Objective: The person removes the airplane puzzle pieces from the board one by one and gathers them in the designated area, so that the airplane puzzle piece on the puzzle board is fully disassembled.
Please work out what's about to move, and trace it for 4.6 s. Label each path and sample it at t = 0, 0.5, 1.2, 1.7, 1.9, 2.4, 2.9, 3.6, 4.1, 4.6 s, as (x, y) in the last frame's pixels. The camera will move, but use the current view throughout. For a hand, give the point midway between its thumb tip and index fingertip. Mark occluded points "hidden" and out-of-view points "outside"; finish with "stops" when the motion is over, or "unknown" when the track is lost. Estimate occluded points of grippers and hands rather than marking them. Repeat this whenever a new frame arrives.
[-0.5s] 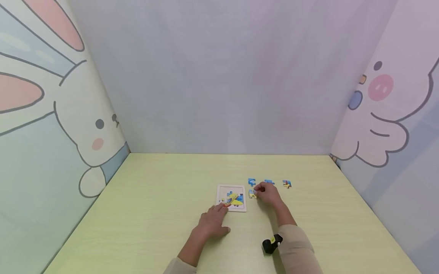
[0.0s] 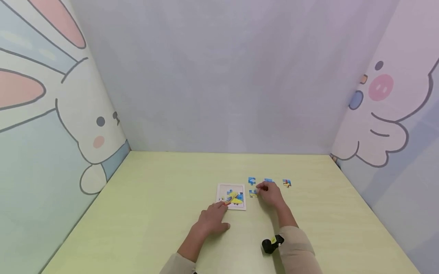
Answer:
right hand: (259, 192) (259, 192) (244, 191) (236, 192) (234, 193) (231, 196) (231, 196) (231, 194) (235, 189) (236, 191)

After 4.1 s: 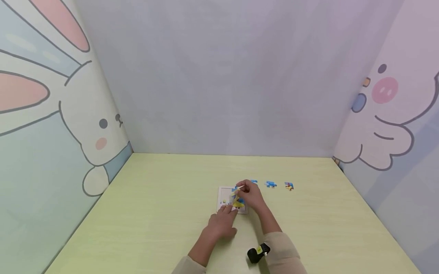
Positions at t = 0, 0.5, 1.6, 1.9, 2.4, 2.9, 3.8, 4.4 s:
yellow puzzle piece with blue tab: (237, 191) (238, 192) (262, 195) (268, 196) (273, 195) stops
left hand: (236, 224) (237, 224) (245, 221) stops
right hand: (237, 192) (239, 194) (264, 196) (270, 194) (277, 193) stops

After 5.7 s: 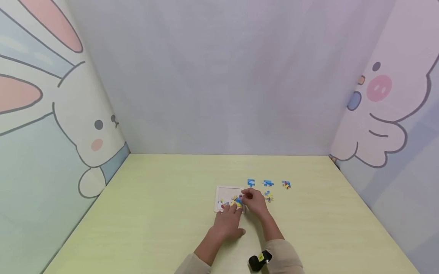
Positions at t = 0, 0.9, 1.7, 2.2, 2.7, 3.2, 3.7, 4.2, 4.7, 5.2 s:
blue, yellow and red puzzle piece: (238, 199) (238, 199) (237, 199) (238, 198) (243, 198) (255, 197) (270, 198) (278, 199) (285, 197) (289, 196)
right hand: (242, 199) (240, 201) (241, 199) (242, 197) (248, 198) (260, 196) (274, 196) (283, 196) (292, 195) (295, 194)

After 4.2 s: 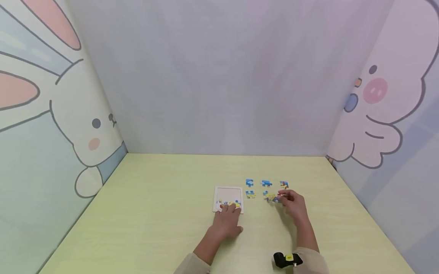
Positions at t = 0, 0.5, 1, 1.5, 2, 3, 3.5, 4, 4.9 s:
blue, yellow and red puzzle piece: (276, 199) (283, 197) (288, 196) stops
right hand: (281, 196) (290, 195) (293, 194) (294, 197) (294, 196) (291, 198) (271, 199) (251, 197) (223, 197)

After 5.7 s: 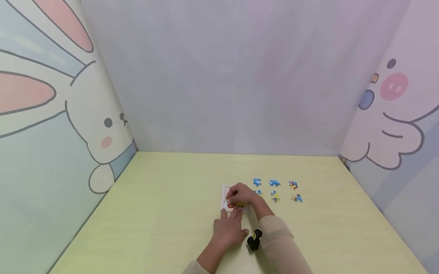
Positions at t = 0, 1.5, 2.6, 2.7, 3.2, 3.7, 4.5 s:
white corner puzzle piece with red patch: (227, 204) (231, 197) (255, 207) (257, 208) (261, 212) stops
right hand: (228, 203) (232, 193) (257, 204) (259, 205) (264, 212) stops

